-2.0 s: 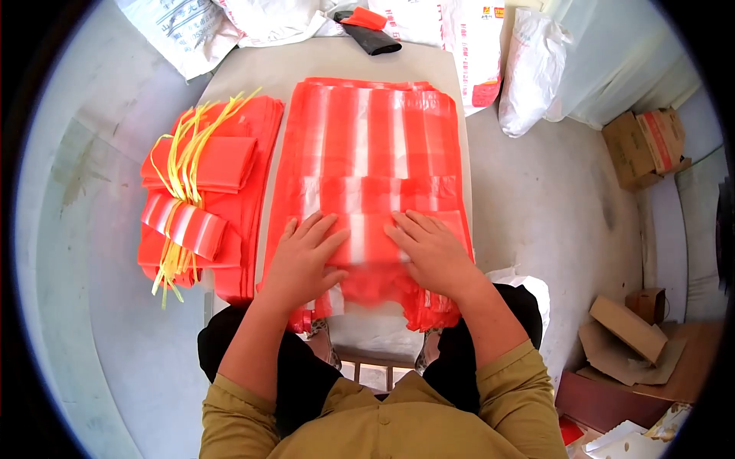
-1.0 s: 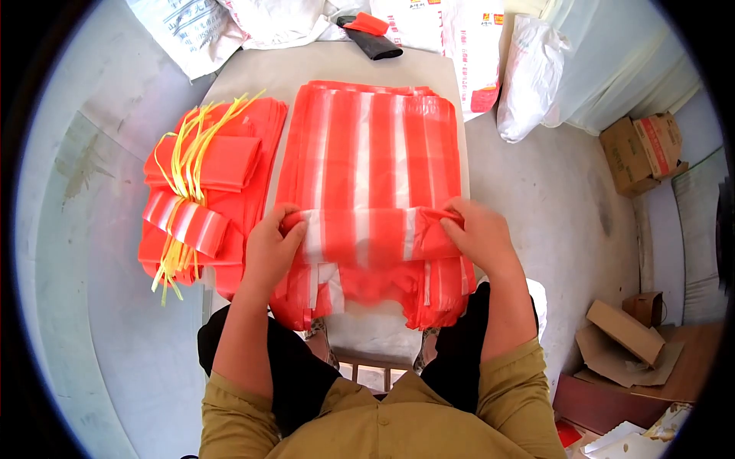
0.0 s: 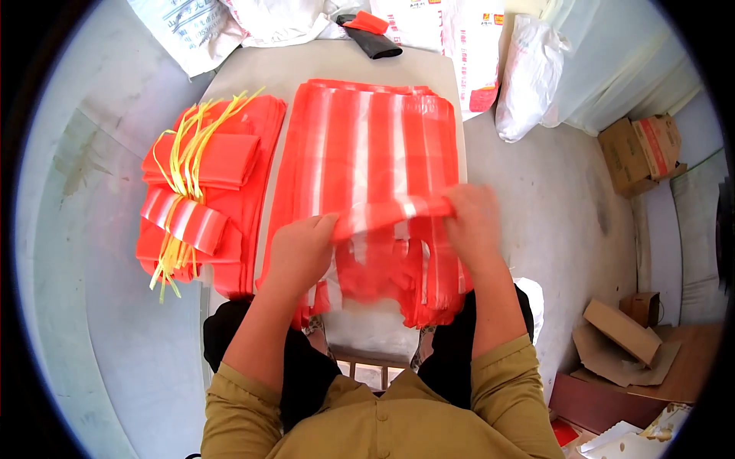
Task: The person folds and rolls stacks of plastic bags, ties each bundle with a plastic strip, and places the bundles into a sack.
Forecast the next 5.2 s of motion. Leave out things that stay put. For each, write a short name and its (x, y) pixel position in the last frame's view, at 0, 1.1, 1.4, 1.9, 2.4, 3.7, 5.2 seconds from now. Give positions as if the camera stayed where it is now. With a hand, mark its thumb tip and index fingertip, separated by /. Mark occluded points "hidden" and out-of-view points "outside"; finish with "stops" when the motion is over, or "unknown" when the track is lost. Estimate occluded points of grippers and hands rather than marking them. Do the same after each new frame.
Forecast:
red and white striped bag bundle: (381, 215) (380, 223) (382, 220) (384, 225) (385, 224) (403, 230) (387, 238)
left hand: (325, 238)/(331, 219) (375, 269)/(370, 244) (376, 271)/(358, 247) (380, 287)/(374, 253) (375, 290)/(360, 249) (290, 240)/(282, 230) (191, 229)/(200, 223)
right hand: (453, 213)/(447, 183) (390, 235)/(399, 196) (376, 244)/(390, 201) (379, 194)/(392, 154) (371, 207)/(365, 176) (384, 242)/(414, 198) (346, 256)/(356, 214)

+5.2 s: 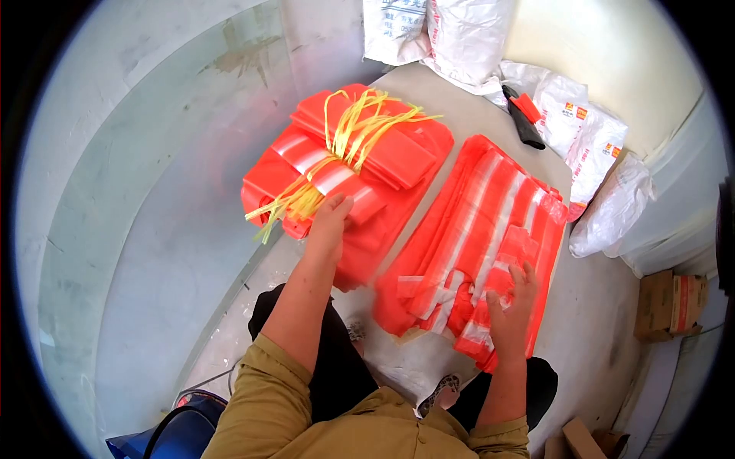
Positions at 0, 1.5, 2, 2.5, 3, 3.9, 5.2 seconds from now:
red and white striped bag bundle: (325, 172) (404, 240) (539, 326) (574, 442) (506, 410) stops
left hand: (347, 195)/(346, 194) (400, 239)/(397, 220) (499, 299)/(506, 283) (459, 270)/(463, 252) (459, 272)/(464, 251) (455, 276)/(468, 257) (449, 274)/(463, 255)
right hand: (491, 293)/(512, 266) (440, 314)/(451, 275) (538, 371)/(546, 330) (565, 456)/(577, 439) (484, 423)/(492, 416) (476, 408)/(494, 404) (485, 420)/(492, 410)

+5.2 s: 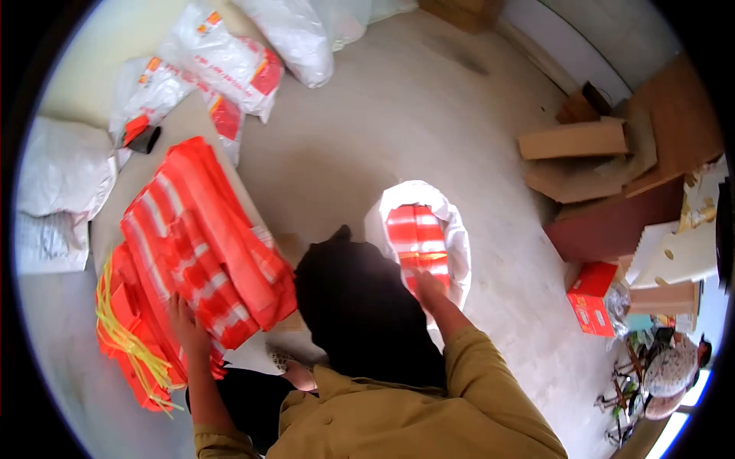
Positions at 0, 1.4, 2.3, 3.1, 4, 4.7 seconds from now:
red and white striped bag bundle: (208, 282) (199, 278) (200, 281) (201, 284) (215, 230) (188, 271)
yellow plastic strip: hidden hidden hidden (134, 356) (154, 305) (172, 280)
left hand: (192, 313)/(179, 295) (248, 337)/(215, 309) (260, 343)/(244, 319) (163, 367)/(156, 354) (204, 299)/(205, 283) (198, 293)/(200, 278)
right hand: (417, 285)/(412, 269) (200, 277)/(202, 239) (203, 296)/(195, 238) (188, 284)/(194, 229) (198, 213)/(225, 172) (191, 273)/(186, 219)

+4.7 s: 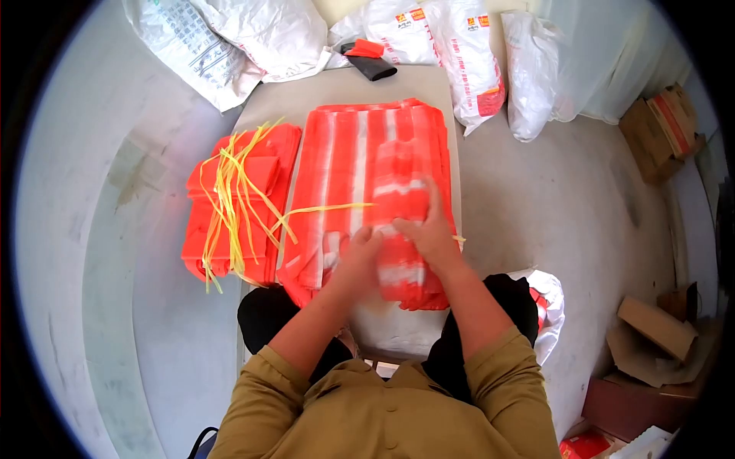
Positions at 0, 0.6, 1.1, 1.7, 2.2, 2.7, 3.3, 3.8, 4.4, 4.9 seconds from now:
red and white striped bag bundle: (401, 218) (375, 227) (421, 224) (436, 227) (438, 228) (439, 229) (434, 239) stops
yellow plastic strip: (358, 205) (349, 207) (446, 223) (440, 223) (447, 220) (442, 191) (444, 221) (413, 210) (393, 220) (393, 229)
left hand: (379, 236)/(385, 225) (370, 231)/(371, 215) (413, 234)/(405, 218) (417, 237)/(401, 212) (412, 247)/(388, 203) (406, 247)/(388, 200) (386, 234)/(385, 228) (398, 244)/(402, 238) (403, 224)/(403, 224) (402, 226)/(398, 227)
right hand: (398, 221)/(425, 177) (426, 227)/(427, 228) (488, 231)/(483, 231) (457, 232)/(456, 234) (473, 228)/(469, 225) (443, 212)/(441, 199) (459, 212)/(455, 206) (430, 225)/(421, 217) (417, 230)/(414, 224) (419, 233)/(418, 231)

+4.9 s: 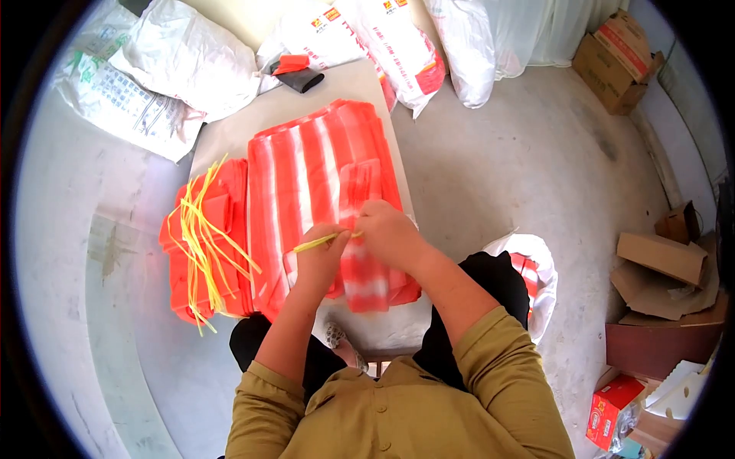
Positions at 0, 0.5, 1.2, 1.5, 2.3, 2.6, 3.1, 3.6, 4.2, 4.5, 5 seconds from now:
red and white striped bag bundle: (361, 241) (361, 241) (362, 238) (363, 238) (367, 244) (369, 246) (372, 244) (372, 244) (372, 244) (372, 244) (345, 253)
yellow plastic strip: (341, 235) (344, 229) (343, 232) (346, 232) (363, 215) (355, 213) (361, 222) (363, 226) (365, 230) (358, 234) (340, 240)
left hand: (345, 231)/(343, 233) (338, 225)/(336, 230) (325, 227)/(323, 240) (331, 217)/(336, 231) (358, 232)/(355, 224) (352, 223)/(353, 226) (356, 231)/(356, 235) (355, 226)/(359, 229) (346, 226)/(338, 220) (351, 250)/(344, 240) (333, 268)/(339, 254)
right hand: (363, 234)/(362, 231) (358, 227)/(354, 219) (370, 224)/(378, 232) (358, 220)/(370, 233) (358, 227)/(365, 225) (365, 227)/(363, 221) (365, 226)/(359, 222) (367, 230)/(364, 215) (386, 231)/(384, 217) (385, 234)/(379, 212) (355, 243)/(361, 208)

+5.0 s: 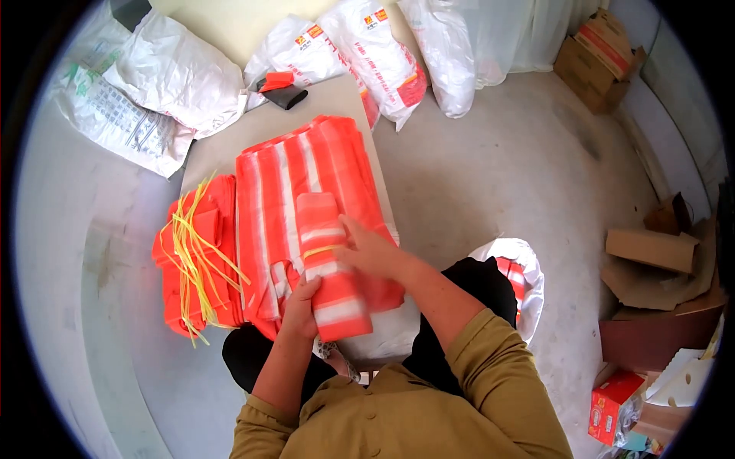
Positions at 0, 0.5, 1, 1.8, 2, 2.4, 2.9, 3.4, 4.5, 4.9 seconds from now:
red and white striped bag bundle: (327, 262) (349, 244) (379, 233) (523, 307) (507, 318) (509, 311) (509, 309) (511, 310) (504, 302) (504, 302)
yellow plastic strip: (323, 249) (344, 232) (370, 208) (528, 305) (511, 318) (512, 311) (510, 311) (510, 311) hidden hidden
left hand: (317, 276)/(323, 263) (360, 294)/(354, 269) (390, 350)/(397, 329) (350, 349)/(351, 345) (349, 349)/(351, 344) (351, 353)/(349, 346) (344, 358)/(345, 349) (354, 357)/(352, 348) stops
right hand: (337, 251)/(342, 219) (350, 241)/(362, 200) (387, 239)/(394, 185) (522, 324)/(538, 300) (504, 332)/(522, 314) (507, 325)/(523, 308) (487, 331)/(500, 313) (487, 349)/(496, 331) (366, 296)/(357, 272) (359, 295)/(350, 268)

